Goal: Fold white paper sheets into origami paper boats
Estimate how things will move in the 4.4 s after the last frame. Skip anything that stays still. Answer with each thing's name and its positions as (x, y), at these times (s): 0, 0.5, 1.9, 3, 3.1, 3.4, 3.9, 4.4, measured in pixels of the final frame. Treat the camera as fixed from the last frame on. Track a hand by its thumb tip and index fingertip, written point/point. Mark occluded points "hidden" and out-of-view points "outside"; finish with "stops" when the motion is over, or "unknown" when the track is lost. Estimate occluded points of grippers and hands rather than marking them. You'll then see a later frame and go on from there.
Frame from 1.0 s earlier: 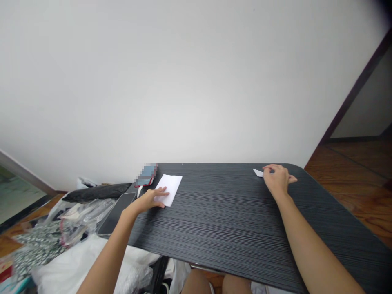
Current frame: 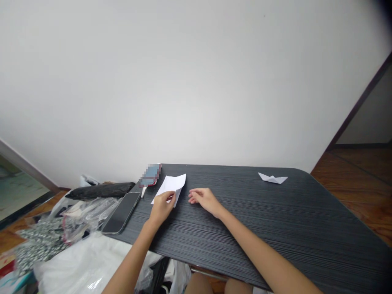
white paper sheet: (171, 186) (169, 187) (189, 176) (186, 177) (186, 177) (185, 177) (186, 179) (169, 161)
loose white paper sheets: (169, 189) (168, 190) (185, 181) (185, 181) (185, 181) (184, 181) (188, 186) (174, 187)
left hand: (176, 195)/(177, 194) (179, 195)/(179, 197) (183, 178)/(180, 184) (194, 186)/(193, 182) (194, 186)/(193, 182) (194, 187)/(191, 182) (186, 181)/(187, 183) (152, 169)/(154, 169)
right hand: (194, 190)/(191, 191) (181, 198)/(180, 193) (189, 187)/(187, 177) (194, 183)/(190, 183) (195, 183)/(190, 183) (195, 183)/(191, 187) (193, 186)/(196, 186) (170, 202)/(172, 203)

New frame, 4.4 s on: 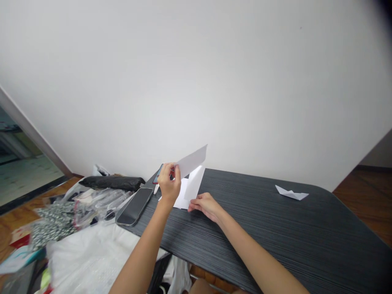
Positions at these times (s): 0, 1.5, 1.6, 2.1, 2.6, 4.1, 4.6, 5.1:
white paper sheet: (190, 162) (232, 198) (232, 200) (233, 194) (234, 195) (235, 197) (230, 192) (230, 190)
loose white paper sheets: (192, 188) (182, 191) stops
left hand: (177, 168)/(179, 169) (231, 179)/(232, 182) (237, 185)/(238, 187) (234, 180)/(233, 180) (234, 182)/(234, 179) (232, 182)/(233, 182) (227, 178)/(228, 178) (223, 177)/(224, 176)
right hand: (188, 202)/(190, 203) (243, 185)/(239, 185) (237, 188)/(232, 188) (242, 184)/(242, 181) (242, 185)/(243, 182) (241, 191)/(237, 190) (237, 197)/(234, 199) (232, 200)/(230, 202)

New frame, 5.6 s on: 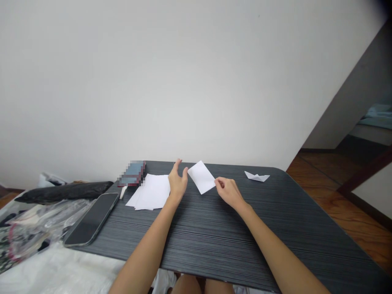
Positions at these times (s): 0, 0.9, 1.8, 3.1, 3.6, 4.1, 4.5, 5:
white paper sheet: (202, 177) (210, 196) (216, 185) (217, 185) (218, 186) (222, 196) (223, 198) (219, 196)
left hand: (189, 169)/(188, 163) (207, 185)/(210, 187) (206, 176)/(210, 185) (212, 182)/(212, 190) (212, 183)/(212, 190) (216, 192)/(215, 200) (219, 196)/(216, 204) (216, 193)/(214, 200)
right hand: (215, 182)/(214, 189) (222, 180)/(219, 185) (220, 183)/(212, 178) (223, 184)/(215, 181) (224, 184)/(215, 181) (224, 182)/(218, 180) (218, 188)/(215, 192) (217, 189)/(214, 193)

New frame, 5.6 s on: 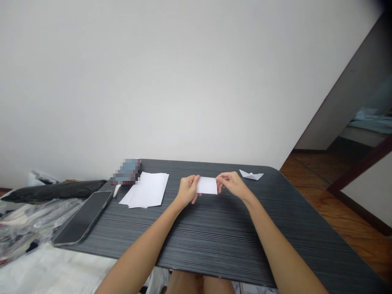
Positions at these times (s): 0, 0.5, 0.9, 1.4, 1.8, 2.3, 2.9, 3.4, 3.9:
white paper sheet: (207, 185) (212, 181) (213, 186) (211, 178) (212, 179) (212, 181) (212, 180) (214, 180) (209, 183)
left hand: (200, 176)/(199, 187) (206, 185)/(208, 176) (207, 188)/(210, 185) (204, 181)/(207, 176) (203, 180)/(207, 176) (208, 182)/(209, 180) (207, 182)/(205, 171) (206, 184)/(210, 178) (204, 182)/(202, 192)
right hand: (216, 177)/(215, 183) (217, 175)/(213, 177) (216, 177)/(211, 176) (212, 177)/(211, 179) (212, 176)/(214, 178) (211, 177)/(215, 180) (211, 179)/(218, 162) (216, 179)/(216, 165) (213, 181)/(209, 178)

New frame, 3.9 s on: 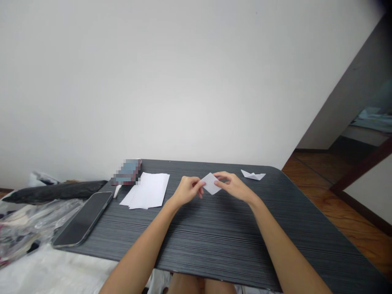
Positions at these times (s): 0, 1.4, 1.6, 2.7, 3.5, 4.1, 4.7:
white paper sheet: (211, 184) (215, 191) (214, 191) (209, 184) (207, 192) (208, 194) (211, 193)
left hand: (206, 182)/(204, 193) (209, 186)/(209, 189) (209, 187)/(209, 190) (203, 178)/(205, 178) (204, 177)/(203, 181) (211, 201)/(211, 192) (208, 198)/(210, 192)
right hand: (215, 182)/(210, 179) (216, 186)/(210, 186) (212, 186)/(209, 188) (209, 182)/(208, 178) (208, 186)/(205, 181) (208, 190)/(207, 190) (214, 199)/(207, 190)

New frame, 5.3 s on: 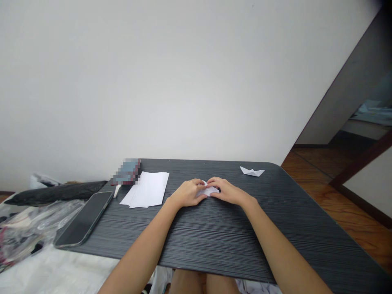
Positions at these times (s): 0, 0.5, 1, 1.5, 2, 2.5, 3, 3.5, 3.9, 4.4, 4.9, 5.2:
white paper sheet: (209, 190) (210, 190) (205, 187) (205, 187) (204, 188) (204, 188) (203, 188) (204, 183) (203, 187) stops
left hand: (206, 197)/(209, 189) (207, 195)/(208, 191) (207, 192)/(206, 190) (204, 191)/(206, 190) (196, 185)/(197, 187) (196, 190)/(202, 192) (196, 188)/(195, 184) (198, 184)/(197, 185) (198, 188)/(199, 191) (195, 186)/(195, 183) (197, 192)/(200, 194) (192, 188)/(191, 191)
right hand: (211, 194)/(204, 189) (210, 195)/(204, 189) (208, 189)/(202, 190) (208, 190)/(203, 191) (211, 185)/(212, 188) (213, 189)/(205, 192) (211, 188)/(213, 187) (212, 184)/(211, 185) (209, 188)/(208, 192) (210, 185)/(209, 184) (213, 192)/(208, 197) (217, 186)/(214, 189)

